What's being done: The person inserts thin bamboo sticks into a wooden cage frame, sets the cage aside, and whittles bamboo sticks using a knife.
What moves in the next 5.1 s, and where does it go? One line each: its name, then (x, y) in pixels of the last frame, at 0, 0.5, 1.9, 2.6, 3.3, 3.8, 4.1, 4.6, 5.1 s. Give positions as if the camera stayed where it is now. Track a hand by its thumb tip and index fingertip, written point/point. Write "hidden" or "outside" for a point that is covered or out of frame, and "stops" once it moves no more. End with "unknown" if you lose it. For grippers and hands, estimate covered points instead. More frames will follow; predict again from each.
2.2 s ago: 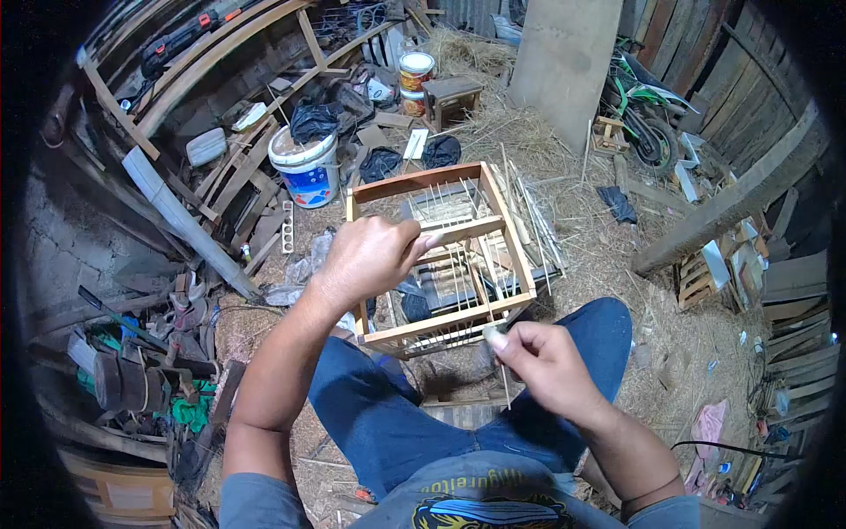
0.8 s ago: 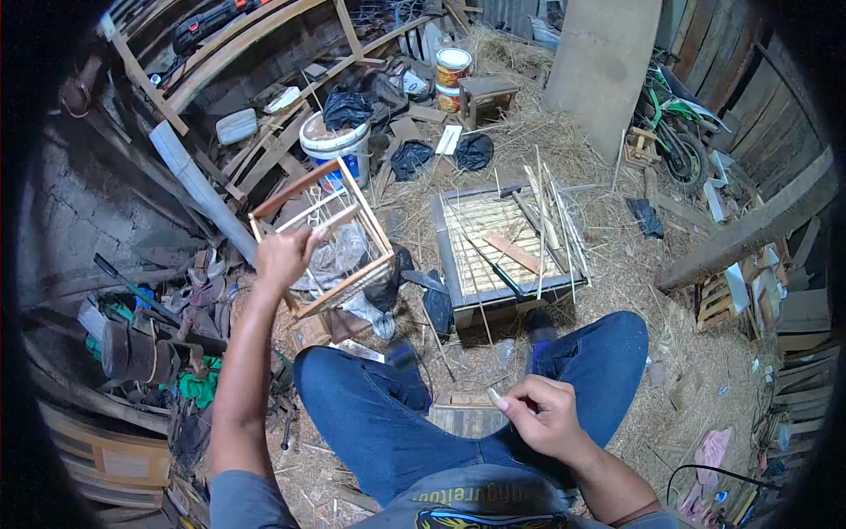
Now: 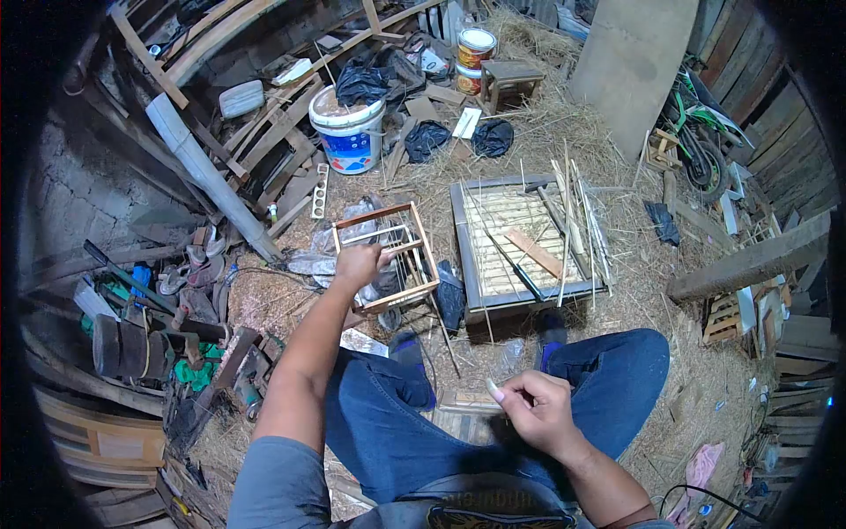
thin bamboo stick: (498, 364) (491, 351) (511, 283) (505, 294) (503, 285) (503, 283) (499, 280) (495, 289) (494, 289)
knife with black handle: (522, 275) (522, 275) (524, 218) (516, 245) (513, 249) (514, 245) (516, 240) (516, 246) (520, 235)
left hand: (391, 258)/(375, 259) (468, 272)/(472, 250) (506, 256)/(507, 225) (512, 258)/(516, 232) (506, 259)/(516, 241) (506, 259)/(513, 234) (506, 256)/(516, 235) (502, 260)/(508, 234) (499, 258)/(517, 237)
right hand: (498, 392)/(504, 394) (503, 385)/(509, 387) (534, 246)/(535, 239) (561, 266)/(536, 236) (555, 269)/(537, 243) (556, 268)/(533, 240) (560, 257)/(537, 234) (556, 268)/(535, 240) (560, 253)/(542, 225)

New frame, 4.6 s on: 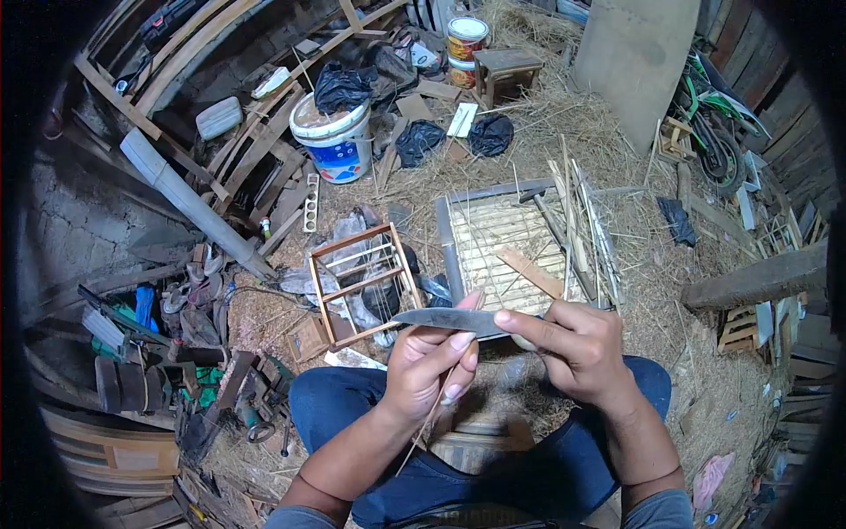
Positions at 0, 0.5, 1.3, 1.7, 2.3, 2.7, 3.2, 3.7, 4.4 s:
knife with black handle: (476, 321) (482, 306) (473, 322) (508, 273) (474, 319) (473, 325) (486, 308) (470, 331) (469, 333)
right hand: (533, 338)/(501, 315) (539, 319)/(513, 293) (530, 336)/(500, 316) (542, 308)/(517, 286) (526, 340)/(497, 315) (532, 344)/(499, 322) (537, 321)/(509, 298) (526, 346)/(489, 325) (520, 350)/(485, 328)

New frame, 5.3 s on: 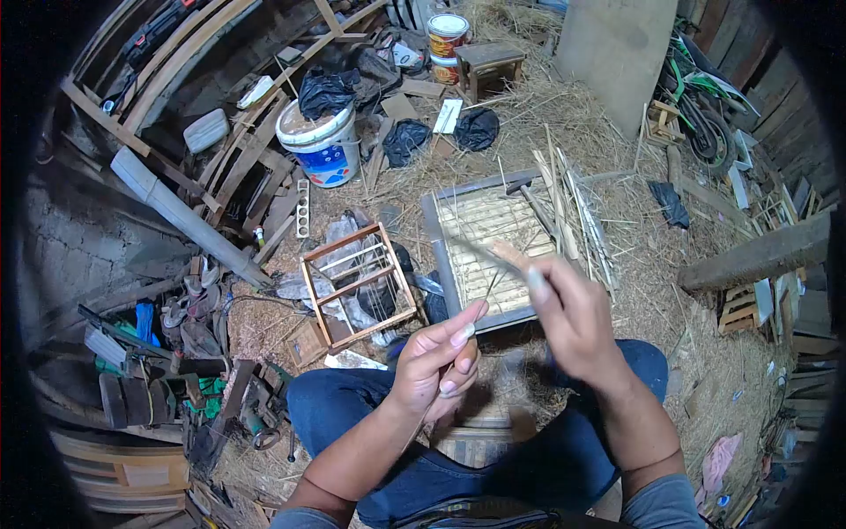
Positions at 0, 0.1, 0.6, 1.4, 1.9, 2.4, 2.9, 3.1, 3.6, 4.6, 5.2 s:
thin bamboo stick: (455, 357) (445, 358) (442, 357) (437, 368) (436, 368) (437, 364) (435, 372) stops
knife with black handle: (502, 263) (460, 317) (507, 254) (453, 325) (459, 319) (465, 309) (444, 335) (464, 308) (459, 312) (452, 325) (472, 299)
left hand: (459, 334)/(483, 303) (450, 330)/(471, 297) (442, 333)/(463, 299) (437, 330)/(455, 295) (442, 335)/(460, 297) (442, 331)/(465, 295) (439, 340)/(458, 297) (441, 338)/(461, 299) (443, 339)/(463, 299) (441, 342)/(464, 304) (441, 345)/(470, 306)
right hand: (523, 283)/(524, 284) (504, 326)/(507, 309) (542, 274)/(542, 267) (490, 335)/(494, 315) (494, 330)/(500, 308) (503, 314)/(502, 297) (479, 348)/(485, 321) (500, 316)/(503, 296) (492, 330)/(495, 309) (487, 338)/(490, 315) (502, 317)/(507, 294)

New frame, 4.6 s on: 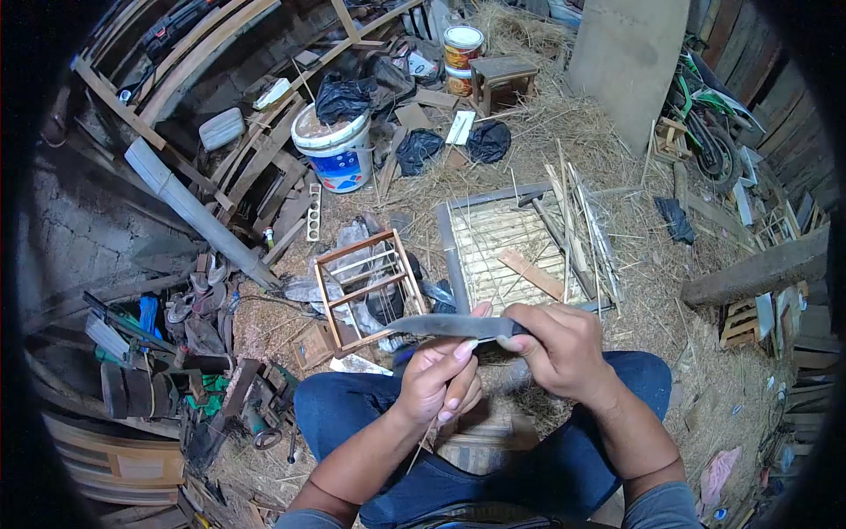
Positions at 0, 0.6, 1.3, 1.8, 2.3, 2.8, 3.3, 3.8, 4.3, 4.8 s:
thin bamboo stick: (455, 374) (455, 373) (458, 375) (456, 374) (455, 368) (457, 375) (448, 367) (449, 370) (476, 359) (460, 367)
knife with black handle: (472, 327) (492, 303) (473, 330) (480, 321) (490, 304) (473, 321) (508, 277) (501, 288) (538, 247) (481, 313)
left hand: (460, 344)/(482, 308) (461, 346)/(489, 310) (466, 347)/(489, 309) (464, 343)/(479, 298) (463, 337)/(484, 300) (471, 344)/(485, 310) (457, 334)/(478, 300) (454, 349)/(482, 312) (496, 358)/(512, 327) (466, 340)/(487, 315)
right hand: (505, 340)/(508, 318) (519, 321)/(524, 299) (515, 335)/(515, 319) (513, 334)/(518, 315) (522, 316)/(526, 300) (507, 337)/(509, 317) (535, 298)/(531, 286) (522, 305)/(527, 287) (520, 299)/(526, 309) (512, 321)/(525, 319)

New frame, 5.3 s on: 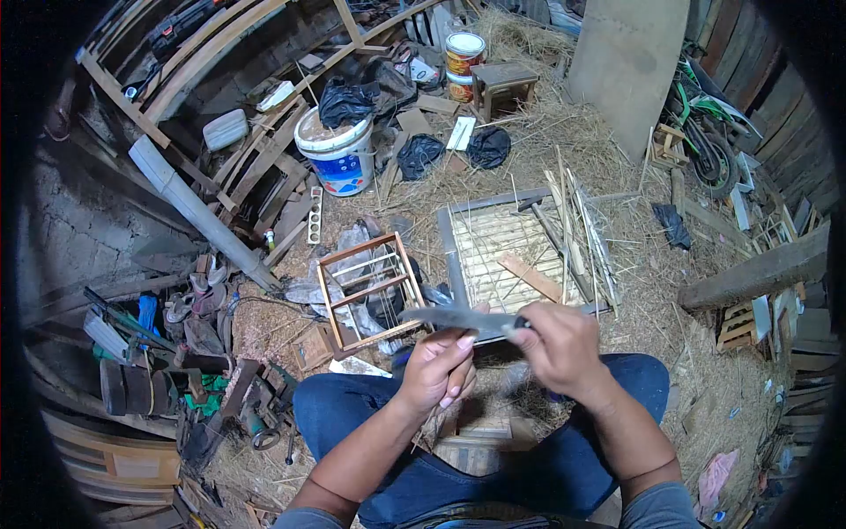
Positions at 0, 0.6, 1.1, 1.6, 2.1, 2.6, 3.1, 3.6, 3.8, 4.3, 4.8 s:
thin bamboo stick: (461, 362) (457, 364) (456, 361) (483, 350) (462, 363) (453, 361) (447, 355) (453, 358) (452, 356) (476, 352) (461, 357)
knife with black handle: (480, 321) (472, 323) (510, 284) (552, 226) (474, 323) (482, 307) (535, 248) (506, 275) (502, 285) (548, 224) (513, 284)
left hand: (466, 336)/(486, 309) (461, 338)/(485, 315) (460, 341)/(485, 314) (483, 351)/(503, 329) (467, 338)/(487, 313) (459, 338)/(480, 314) (450, 341)/(473, 311) (454, 342)/(478, 313) (453, 340)/(478, 311) (478, 349)/(497, 329) (469, 336)/(487, 307)
right hand: (513, 322)/(530, 321) (503, 333)/(521, 325) (518, 306)/(530, 305) (533, 267)/(534, 282) (502, 334)/(513, 325) (509, 317)/(522, 311) (557, 267)/(562, 265) (530, 291)/(533, 288) (520, 300)/(528, 290) (527, 264)/(530, 281) (533, 296)/(530, 297)

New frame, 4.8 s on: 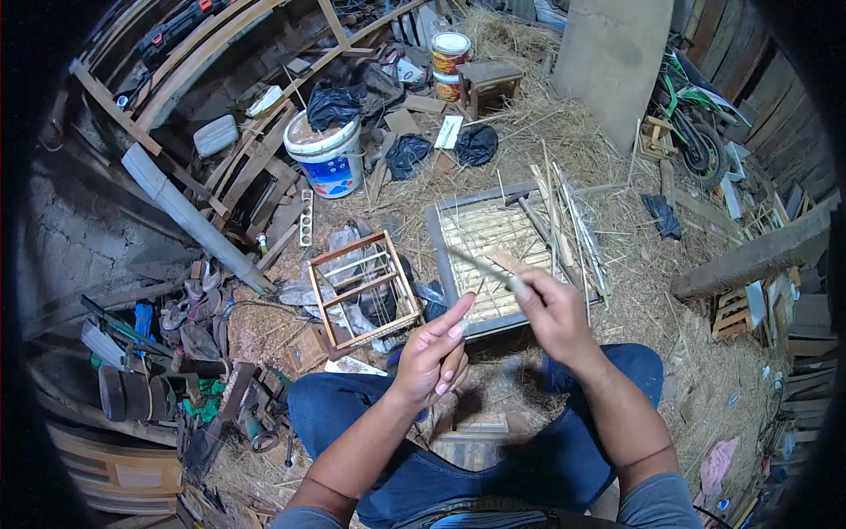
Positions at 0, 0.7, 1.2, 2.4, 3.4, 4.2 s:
knife with black handle: (497, 274) (500, 264) (460, 310) (532, 231) (463, 308) (461, 309)
left hand: (455, 327)/(473, 298) (437, 324)/(459, 295) (440, 328)/(462, 298) (467, 338)/(482, 311) (445, 336)/(466, 304) (447, 339)/(466, 301)
right hand: (516, 285)/(515, 287) (518, 277)/(522, 268) (484, 321)/(487, 307) (538, 252)/(526, 259) (496, 316)/(498, 303) (487, 312)/(492, 298)

